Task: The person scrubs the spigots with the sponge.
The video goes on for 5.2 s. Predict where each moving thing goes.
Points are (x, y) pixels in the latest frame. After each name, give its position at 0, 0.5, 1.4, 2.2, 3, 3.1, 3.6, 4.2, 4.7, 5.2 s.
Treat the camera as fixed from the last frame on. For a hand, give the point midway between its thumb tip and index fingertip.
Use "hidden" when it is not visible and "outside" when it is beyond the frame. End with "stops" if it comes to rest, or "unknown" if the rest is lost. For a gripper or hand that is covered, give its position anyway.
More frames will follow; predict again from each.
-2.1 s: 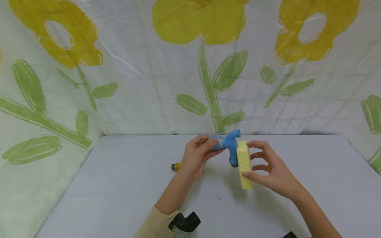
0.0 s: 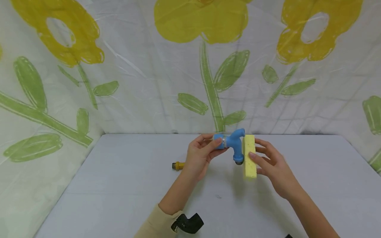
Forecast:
blue spigot: (234, 142) (236, 146) (239, 154) (238, 162) (235, 163) (236, 164) (240, 166) (241, 168) (241, 169) (240, 166)
yellow sponge: (250, 156) (252, 160) (254, 162) (251, 164) (245, 160) (246, 160) (251, 156) (254, 154) (257, 153) (258, 151)
left hand: (217, 139) (221, 140) (226, 144) (228, 150) (229, 149) (230, 150) (233, 154) (236, 157) (237, 157) (237, 153)
right hand: (249, 146) (248, 148) (250, 148) (244, 152) (243, 150) (244, 149) (249, 145) (252, 144) (256, 142) (259, 141)

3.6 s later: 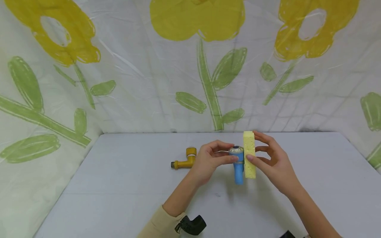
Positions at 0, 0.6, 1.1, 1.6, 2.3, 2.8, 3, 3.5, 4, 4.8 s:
yellow sponge: (249, 154) (252, 152) (255, 151) (256, 149) (261, 145) (259, 150) (260, 150) (261, 151) (261, 151) (262, 157)
right hand: (247, 144) (251, 143) (254, 140) (257, 139) (264, 136) (259, 139) (260, 139) (262, 138) (262, 137) (261, 140)

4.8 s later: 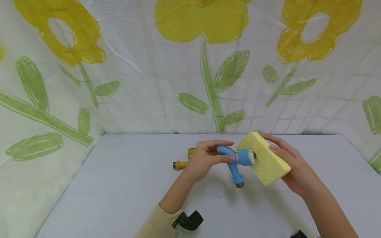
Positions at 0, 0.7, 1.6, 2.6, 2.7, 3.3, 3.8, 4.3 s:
yellow sponge: (264, 159) (264, 161) (263, 170) (261, 163) (260, 163) (258, 157) (263, 154) (263, 157)
left hand: (231, 153) (227, 148) (228, 155) (229, 155) (229, 154) (225, 150) stops
right hand: (263, 141) (259, 143) (255, 153) (248, 168) (247, 169) (245, 165) (253, 160) (262, 149)

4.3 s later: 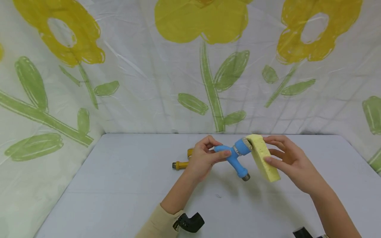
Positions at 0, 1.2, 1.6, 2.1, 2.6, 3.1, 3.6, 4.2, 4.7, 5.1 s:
yellow sponge: (263, 157) (257, 158) (264, 158) (261, 158) (255, 156) (259, 159) (258, 158) (259, 157) stops
right hand: (262, 149) (257, 156) (262, 149) (257, 150) (253, 160) (258, 153) (255, 155) (256, 155) (260, 149) (258, 147)

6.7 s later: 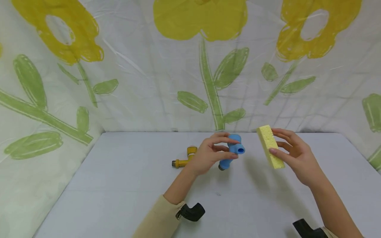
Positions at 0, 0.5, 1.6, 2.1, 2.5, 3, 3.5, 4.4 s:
blue spigot: (233, 149) (237, 153) (239, 161) (239, 163) (239, 163) (240, 164) (238, 167) (238, 167)
yellow sponge: (270, 147) (273, 147) (275, 151) (277, 153) (277, 153) (277, 153) (274, 153) (259, 148)
left hand: (234, 151) (238, 155) (241, 165) (242, 166) (243, 167) (243, 164) (231, 157) (192, 151)
right hand: (268, 141) (272, 140) (275, 146) (278, 146) (279, 146) (279, 146) (275, 146) (258, 140)

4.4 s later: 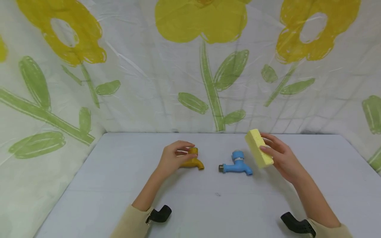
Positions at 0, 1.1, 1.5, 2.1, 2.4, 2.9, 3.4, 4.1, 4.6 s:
yellow spigot: (193, 162) (193, 162) (193, 162) (192, 161) (193, 161) (195, 156) (198, 151) stops
yellow sponge: (259, 149) (229, 148) (224, 150) (223, 152) (224, 153) (222, 154) (221, 155) (217, 154) (216, 152)
left hand: (192, 152) (183, 163) (183, 164) (183, 162) (182, 161) (183, 160) (185, 157) (188, 155) (188, 155)
right hand: (258, 141) (226, 141) (221, 144) (219, 146) (220, 146) (218, 147) (216, 149) (211, 154) (210, 154)

